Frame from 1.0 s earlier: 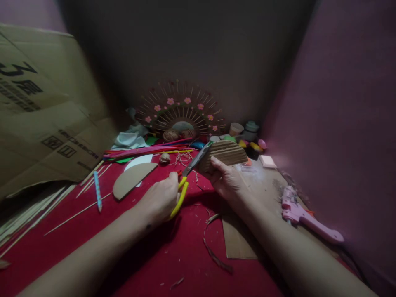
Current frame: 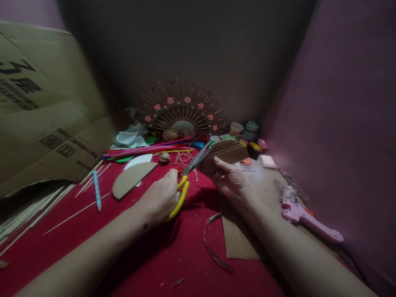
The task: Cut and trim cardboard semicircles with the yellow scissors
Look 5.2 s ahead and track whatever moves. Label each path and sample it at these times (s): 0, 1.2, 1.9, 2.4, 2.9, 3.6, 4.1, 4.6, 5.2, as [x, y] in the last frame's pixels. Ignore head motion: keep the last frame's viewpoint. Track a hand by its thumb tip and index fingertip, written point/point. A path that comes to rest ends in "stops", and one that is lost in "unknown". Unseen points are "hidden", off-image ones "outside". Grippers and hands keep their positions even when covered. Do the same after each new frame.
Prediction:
right hand: [217, 159]/[219, 148] [213, 163]/[213, 153] [214, 162]/[217, 152] [214, 162]/[216, 149] [214, 162]/[215, 152] [212, 162]/[213, 157] [215, 160]/[214, 155] [218, 156]/[215, 152] [213, 158]/[212, 155]

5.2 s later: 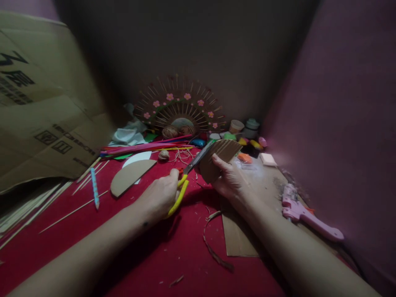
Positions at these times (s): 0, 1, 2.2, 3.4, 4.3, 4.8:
yellow-handled scissors: [186, 172] [184, 172] [181, 171] stops
corrugated cardboard semicircle: [218, 157] [218, 158] [215, 160] [208, 165] stops
left hand: [183, 185]/[179, 184] [181, 184]/[175, 184] [177, 183]/[173, 183] [177, 182]/[172, 181] [174, 178]/[170, 180] [178, 181]/[172, 180]
right hand: [213, 155]/[212, 153] [211, 160]/[211, 154] [208, 166]/[207, 155] [202, 175]/[198, 164] [208, 164]/[205, 158] [208, 164]/[205, 158]

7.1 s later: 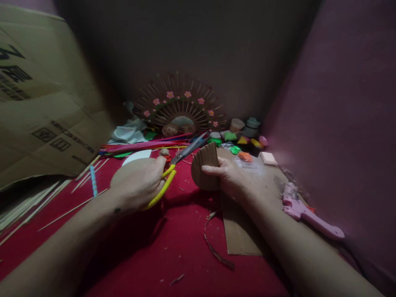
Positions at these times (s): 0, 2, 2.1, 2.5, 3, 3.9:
yellow-handled scissors: [173, 163] hidden [172, 156] [172, 156] [179, 159] [185, 168]
corrugated cardboard semicircle: [205, 166] [205, 167] [204, 167] [205, 171] [201, 176] [202, 179]
right hand: [203, 170]/[201, 162] [203, 171]/[200, 162] [203, 173]/[199, 163] [204, 176]/[199, 166] [204, 164]/[201, 162] [204, 161]/[205, 161]

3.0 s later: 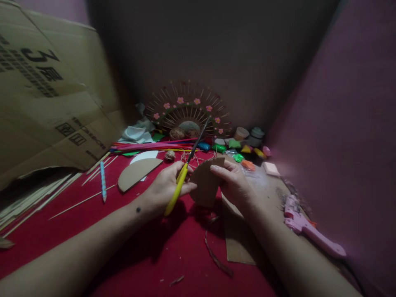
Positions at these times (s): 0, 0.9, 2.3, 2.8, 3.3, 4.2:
yellow-handled scissors: [187, 163] [192, 171] [191, 178] [191, 178] [189, 177] [182, 161]
corrugated cardboard semicircle: [207, 181] [208, 183] [218, 181] stops
left hand: [197, 185]/[192, 175] [200, 191]/[194, 182] [184, 191]/[182, 185] [182, 194]/[181, 184] [180, 193]/[180, 183] [186, 178]/[183, 178]
right hand: [211, 169]/[208, 167] [211, 166]/[212, 167] [220, 164]/[220, 161] stops

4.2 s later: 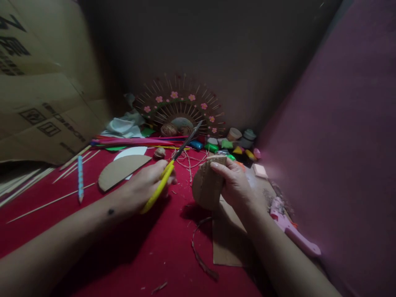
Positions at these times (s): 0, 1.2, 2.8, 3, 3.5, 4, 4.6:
yellow-handled scissors: [173, 161] [179, 174] [177, 158] [169, 155] [170, 154] [171, 164] [182, 175]
corrugated cardboard semicircle: [208, 182] [204, 188] [202, 178] [202, 175] [206, 169] [216, 164] [225, 162]
left hand: [176, 179]/[172, 179] [178, 186]/[170, 186] [190, 183]/[183, 177] [185, 172]/[180, 176] [188, 179]/[180, 169] [178, 175]/[176, 176] [178, 184]/[174, 183]
right hand: [212, 164]/[212, 161] [210, 167]/[210, 172] [204, 173]/[200, 168] [196, 183]/[191, 184] [198, 179]/[194, 174] [207, 169]/[207, 159] [215, 163]/[212, 157]

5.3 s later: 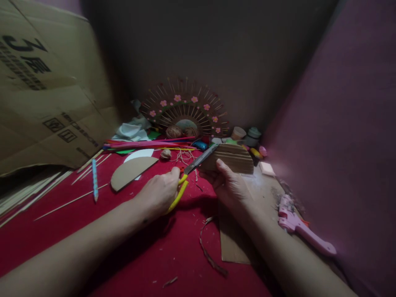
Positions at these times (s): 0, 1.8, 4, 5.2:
yellow-handled scissors: [186, 174] [182, 167] [175, 160] [171, 152]
corrugated cardboard semicircle: [228, 159] [228, 160] [226, 162] [204, 172]
left hand: [182, 181]/[178, 182] [181, 179]/[177, 179] [186, 171]/[182, 178] [186, 169]/[181, 169]
right hand: [217, 161]/[216, 156] [221, 159]/[215, 157] [211, 165]/[205, 165] [203, 176]/[199, 169]

